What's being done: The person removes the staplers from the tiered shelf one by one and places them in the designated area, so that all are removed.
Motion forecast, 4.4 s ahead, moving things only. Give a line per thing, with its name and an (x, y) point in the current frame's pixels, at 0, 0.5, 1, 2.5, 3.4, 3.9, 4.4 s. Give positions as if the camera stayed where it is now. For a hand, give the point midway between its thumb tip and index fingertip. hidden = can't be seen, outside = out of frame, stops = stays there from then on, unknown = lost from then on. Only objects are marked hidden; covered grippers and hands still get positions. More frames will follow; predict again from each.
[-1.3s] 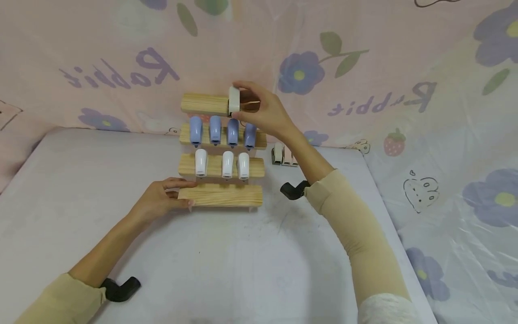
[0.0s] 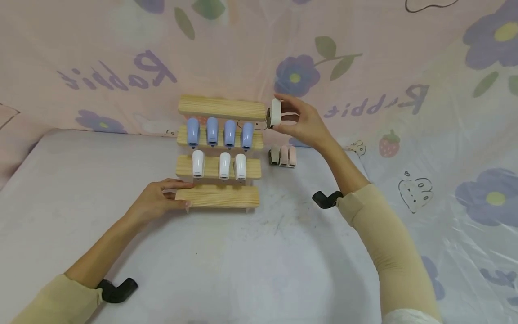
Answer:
cream mini stapler: (274, 112) (281, 125) (292, 137) (301, 155) stops
right hand: (276, 111) (285, 124) (296, 136) (304, 154) (303, 157) (306, 149) (301, 139)

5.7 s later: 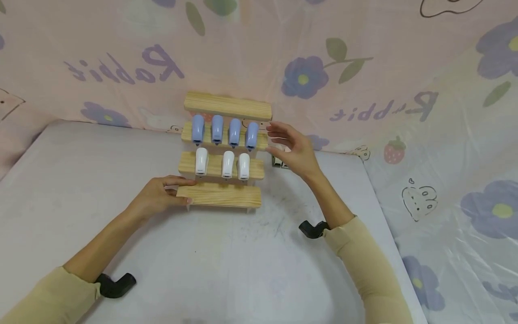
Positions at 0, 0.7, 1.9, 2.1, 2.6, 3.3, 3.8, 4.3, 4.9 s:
blue mini stapler: (252, 134) (252, 134) (270, 138) (276, 139) (282, 150) (283, 168) (280, 173) stops
right hand: (271, 136) (255, 134) (273, 139) (278, 141) (286, 150) (285, 168) (282, 174) (281, 175) (285, 170)

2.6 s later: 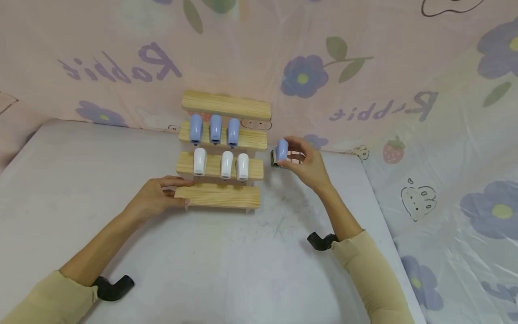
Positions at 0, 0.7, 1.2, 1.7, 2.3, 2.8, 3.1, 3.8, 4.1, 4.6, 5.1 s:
blue mini stapler: (282, 150) (282, 168) (279, 173) stops
right hand: (285, 151) (284, 168) (281, 174) (280, 175) (284, 170) (283, 156) (279, 148) (263, 135) (253, 132) (238, 129) (234, 130)

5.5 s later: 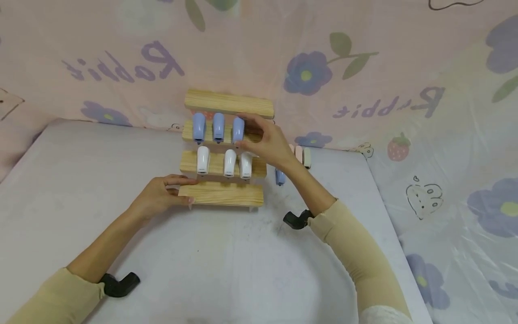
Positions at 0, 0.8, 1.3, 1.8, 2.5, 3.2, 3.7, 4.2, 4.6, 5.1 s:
blue mini stapler: (238, 130) (253, 131) (267, 135) (277, 141) (290, 160) (295, 168) (293, 173) stops
right hand: (238, 129) (255, 131) (269, 135) (280, 141) (294, 161) (298, 168) (296, 172) (294, 173) (295, 173) (300, 160)

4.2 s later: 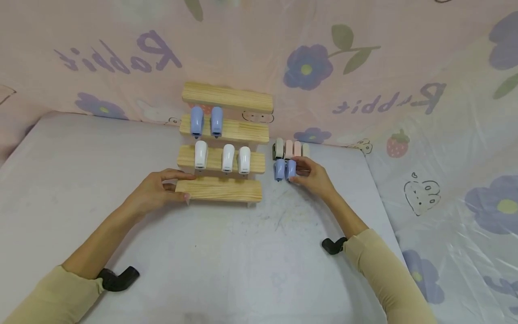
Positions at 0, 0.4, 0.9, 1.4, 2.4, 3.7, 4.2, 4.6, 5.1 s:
blue mini stapler: (216, 121) (216, 121) (216, 121) (216, 121) (216, 121) (216, 121) (217, 121) (222, 124) (238, 127)
right hand: (293, 169) (293, 169) (300, 156) (296, 142) (261, 129) (220, 119) (218, 120) (222, 123) (241, 125)

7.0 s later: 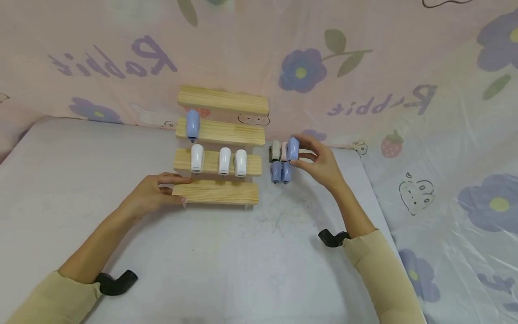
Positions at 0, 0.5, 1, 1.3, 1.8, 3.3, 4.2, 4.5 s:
blue mini stapler: (293, 149) (299, 159) (299, 167) (299, 170) (295, 173) stops
right hand: (296, 149) (303, 159) (303, 166) (303, 169) (299, 174) (302, 165) (282, 144) (269, 139)

